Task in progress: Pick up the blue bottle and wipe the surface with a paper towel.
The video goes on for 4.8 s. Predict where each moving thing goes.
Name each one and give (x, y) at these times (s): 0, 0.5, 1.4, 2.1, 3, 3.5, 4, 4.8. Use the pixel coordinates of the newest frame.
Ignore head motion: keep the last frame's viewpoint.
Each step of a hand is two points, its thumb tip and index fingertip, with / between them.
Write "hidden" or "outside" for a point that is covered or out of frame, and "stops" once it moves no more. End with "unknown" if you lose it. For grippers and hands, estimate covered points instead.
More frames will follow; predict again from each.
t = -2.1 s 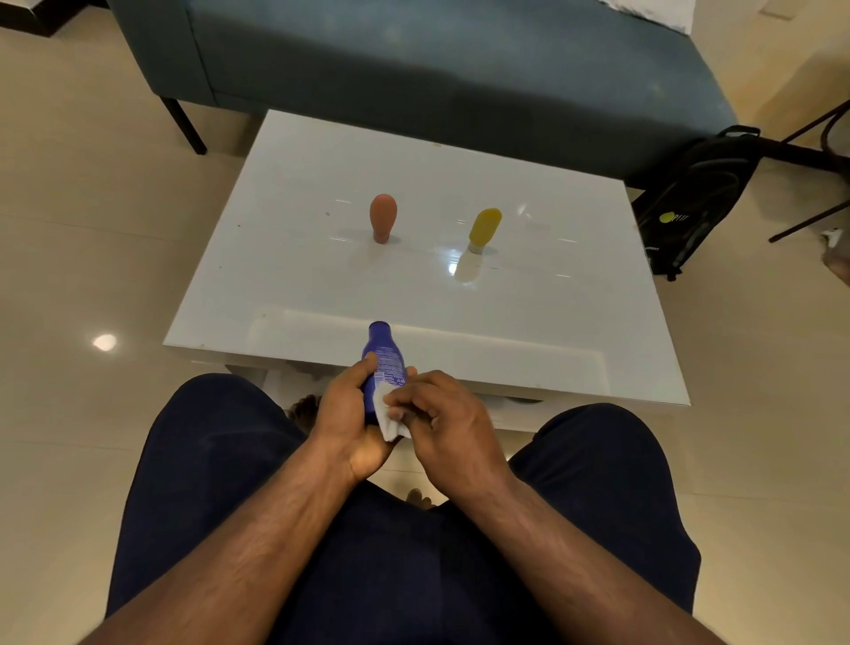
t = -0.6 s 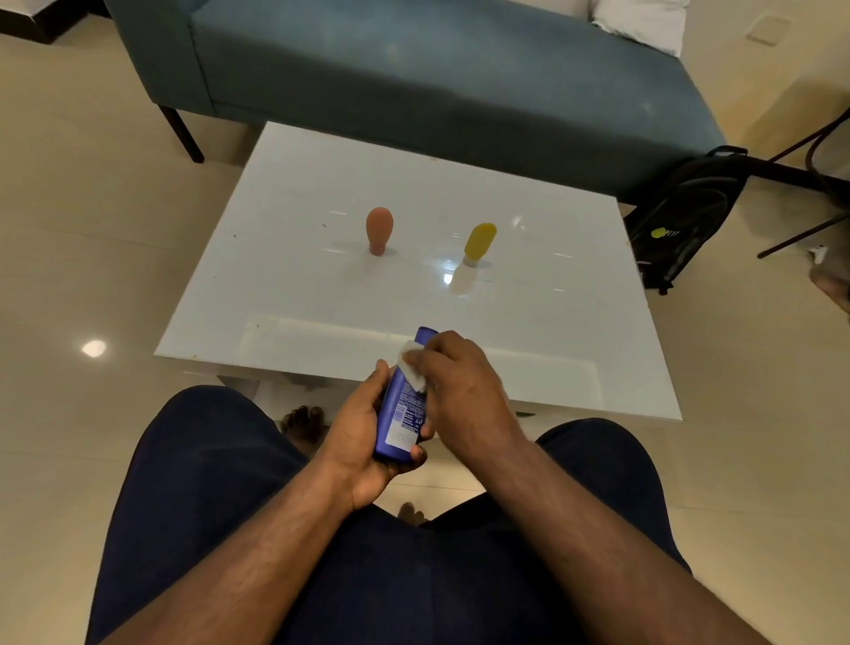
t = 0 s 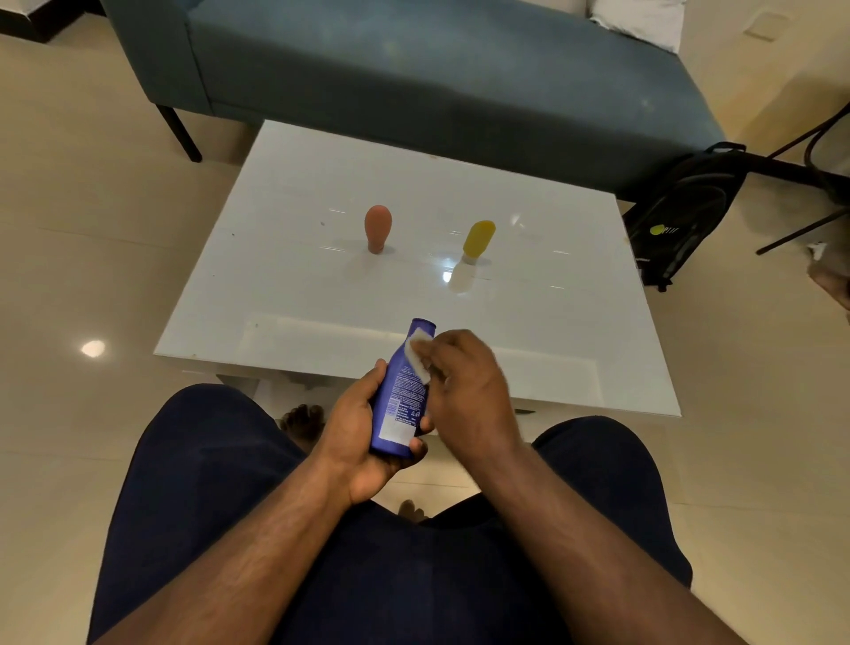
blue bottle: (404, 390) (406, 390) (424, 399) (412, 393) (404, 392) (410, 397) (400, 389) (414, 393)
white paper towel: (417, 356) (413, 367) (439, 347) (416, 377) (396, 401) (402, 388) (389, 409) (424, 369)
left hand: (394, 364)/(432, 381) (399, 361)/(434, 375) (441, 395)/(432, 371) (379, 352)/(427, 361) (359, 356)/(415, 359) (355, 356)/(414, 358) (360, 354)/(417, 365) (433, 408)/(435, 376)
right hand: (423, 367)/(415, 351) (416, 366)/(415, 357) (460, 351)/(442, 337) (431, 394)/(414, 377) (409, 408)/(397, 392) (405, 398)/(397, 378) (399, 417)/(386, 401) (433, 360)/(421, 351)

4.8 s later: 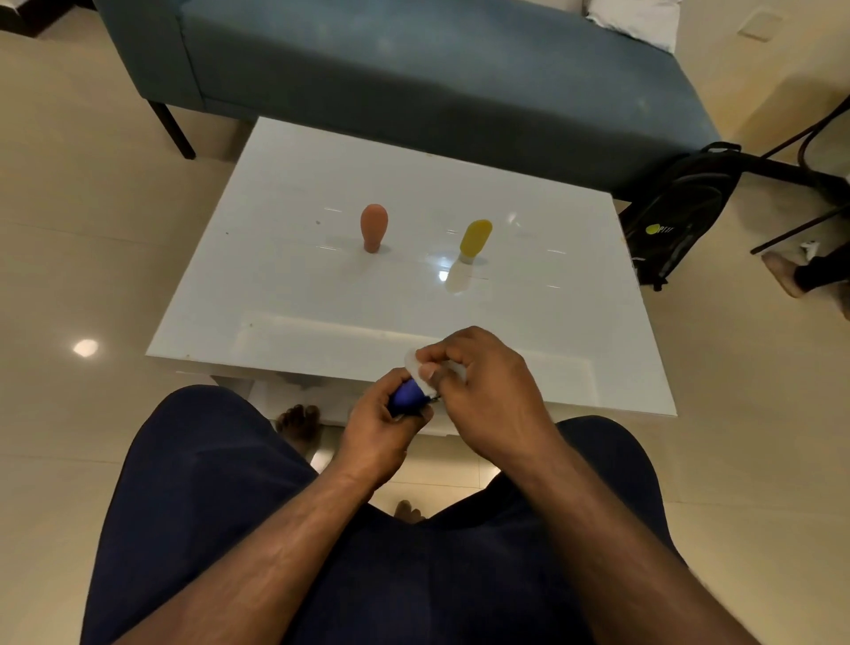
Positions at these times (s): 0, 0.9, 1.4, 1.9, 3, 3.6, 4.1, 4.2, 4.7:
blue bottle: (410, 395) (406, 400) (403, 406) (410, 395) (418, 399) (418, 379) stops
white paper towel: (421, 371) (428, 377) (410, 386) (431, 359) (421, 343) (444, 327) (447, 331) (433, 344) (421, 360)
left hand: (430, 410)/(431, 377) (428, 410)/(430, 384) (423, 415)/(428, 389) (429, 410)/(416, 380) (430, 388)/(417, 363) (429, 413)/(413, 340) (431, 394)/(405, 338) (433, 397)/(406, 345) (440, 419)/(402, 357)
right hand: (430, 362)/(417, 353) (417, 380)/(412, 362) (419, 385)/(408, 379) (449, 357)/(429, 352) (427, 352)/(418, 344) (457, 338)/(446, 322) (445, 361)/(441, 334) (433, 374)/(431, 347) (425, 391)/(421, 361)

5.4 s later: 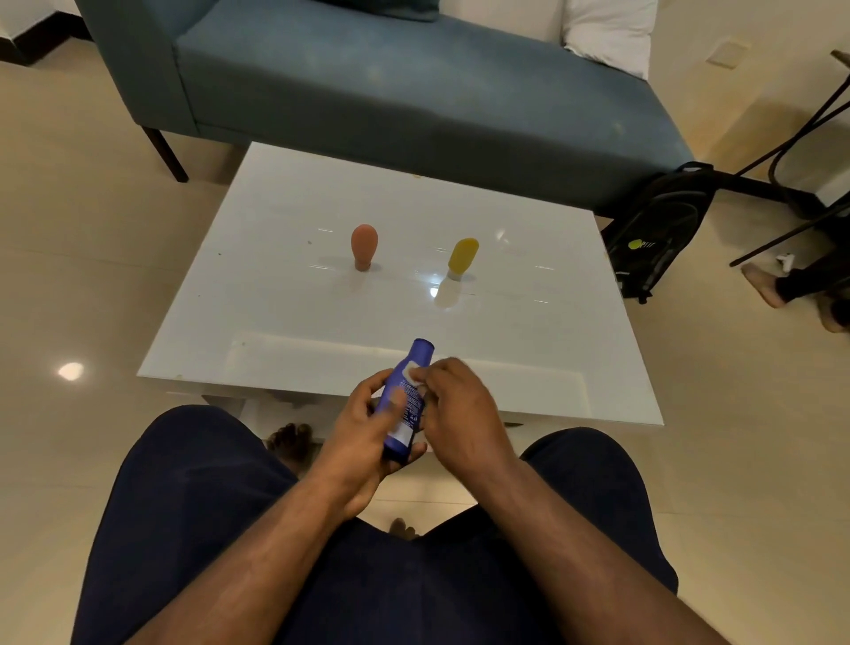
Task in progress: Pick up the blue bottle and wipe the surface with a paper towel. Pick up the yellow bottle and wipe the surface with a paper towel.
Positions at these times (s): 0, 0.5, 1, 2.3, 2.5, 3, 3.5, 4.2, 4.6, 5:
blue bottle: (405, 400) (395, 403) (383, 405) (372, 369) (388, 349) (408, 270) (413, 243) stops
white paper towel: (412, 372) (387, 393) (415, 427) (437, 393) (441, 364) (449, 351) stops
left hand: (397, 392)/(400, 375) (380, 389)/(398, 377) (385, 387)/(398, 397) (378, 376)/(372, 359) (391, 362)/(383, 343) (405, 281)/(402, 264) (407, 254)/(408, 241) (411, 261)/(409, 243) (411, 281)/(403, 272) (470, 259)/(465, 229)
right hand: (414, 388)/(410, 375) (393, 401)/(384, 390) (419, 424)/(403, 410) (439, 383)/(440, 361) (444, 359)/(444, 339) (447, 348)/(446, 330) stops

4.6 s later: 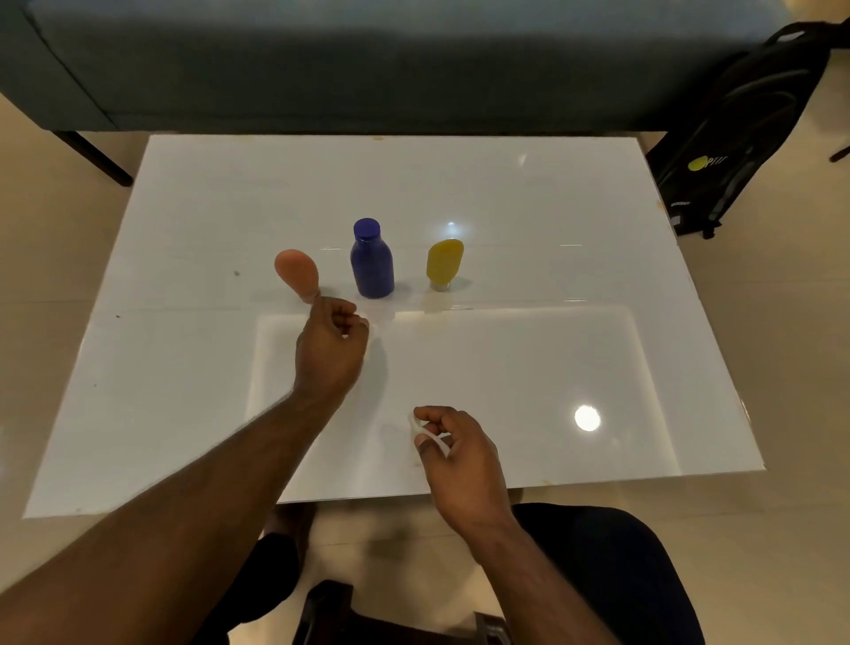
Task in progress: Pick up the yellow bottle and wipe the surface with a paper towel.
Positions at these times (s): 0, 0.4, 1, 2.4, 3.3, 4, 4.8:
yellow bottle with white cap: (444, 263) (444, 263) (450, 265) (308, 593) (319, 590) (321, 590) (327, 589)
white paper towel: (428, 434) (433, 439) (439, 436) (301, 596) (266, 639) (294, 588) (291, 610)
left hand: (367, 323)/(355, 309) (448, 280)/(435, 233) (441, 245)/(444, 245) (232, 599)/(318, 569) (237, 597)/(345, 580) (201, 591)/(333, 567) (236, 595)/(350, 567)
right hand: (422, 434)/(416, 408) (419, 430)/(420, 408) (432, 429)/(426, 408) (335, 611)/(305, 587) outside/(268, 640) (306, 635)/(289, 576) outside/(292, 593)

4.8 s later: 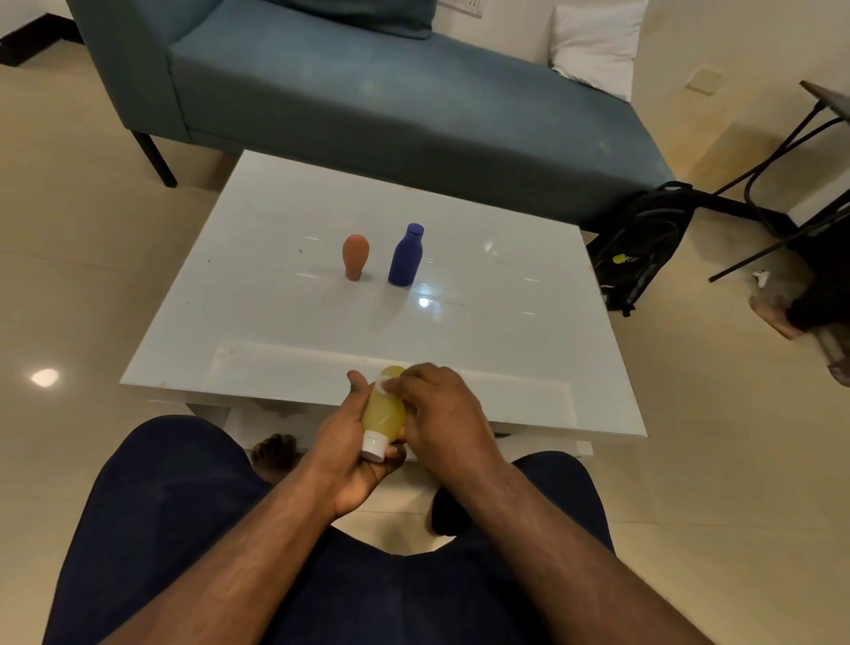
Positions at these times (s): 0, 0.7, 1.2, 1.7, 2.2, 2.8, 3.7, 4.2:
white paper towel: (385, 386) (361, 427) (366, 417) (384, 385) (387, 387) (393, 383) (385, 381) (384, 373)
left hand: (358, 371)/(406, 391) (354, 373)/(400, 397) (364, 375)/(407, 396) (345, 370)/(402, 391) (348, 369)/(405, 396) (376, 380)/(404, 399) (368, 385)/(386, 386) (375, 379)/(401, 393)
right hand: (396, 412)/(387, 377) (385, 449)/(361, 429) (389, 436)/(370, 408) (396, 424)/(383, 385) (401, 413)/(388, 382) (406, 412)/(393, 388) (408, 391)/(387, 374) (403, 382)/(384, 372)

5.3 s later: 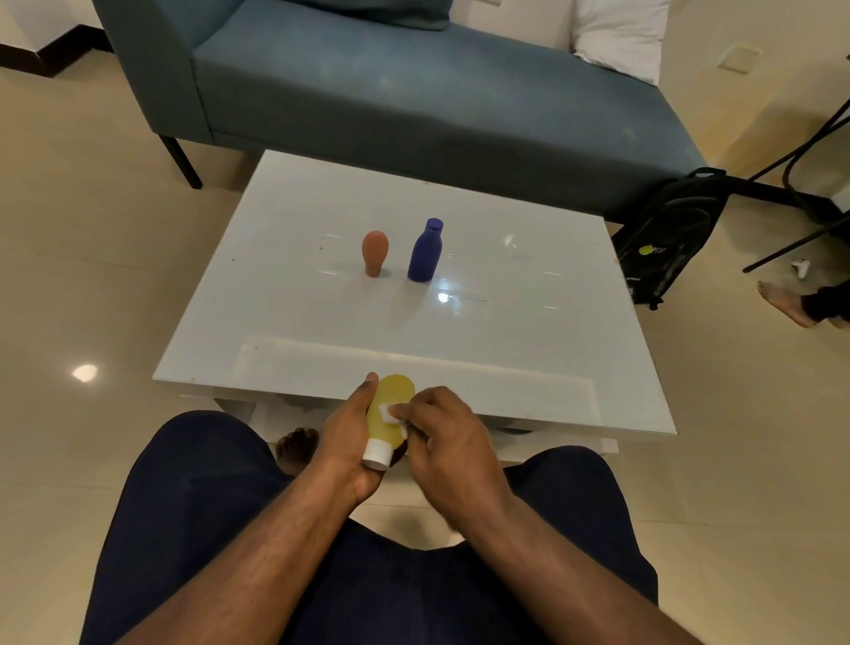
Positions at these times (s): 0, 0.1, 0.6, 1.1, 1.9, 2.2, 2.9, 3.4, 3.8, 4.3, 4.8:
yellow bottle with white cap: (388, 419) (384, 418) (386, 413) (400, 426) (388, 417) (387, 417) (377, 409) (382, 410) (386, 409) (403, 410) (401, 393)
white paper towel: (389, 414) (378, 428) (377, 417) (403, 379) (397, 398) (399, 403) (367, 445) (386, 433) (386, 424) (397, 407) (389, 429)
left hand: (380, 376)/(402, 396) (377, 374)/(402, 397) (357, 374)/(413, 387) (377, 372)/(426, 407) (374, 370)/(412, 386) (375, 373)/(413, 388) (363, 372)/(395, 364) (395, 378)/(395, 386) (388, 385)/(396, 379) (388, 380)/(421, 389) (390, 387)/(400, 366)
right hand: (411, 423)/(392, 406) (404, 434)/(385, 417) (395, 433)/(377, 413) (412, 386)/(406, 367) (413, 413)/(394, 395) (416, 413)/(396, 394) (390, 453)/(367, 438) (407, 432)/(385, 418) (401, 429)/(384, 417) (410, 424)/(402, 405) (395, 426)/(392, 421)

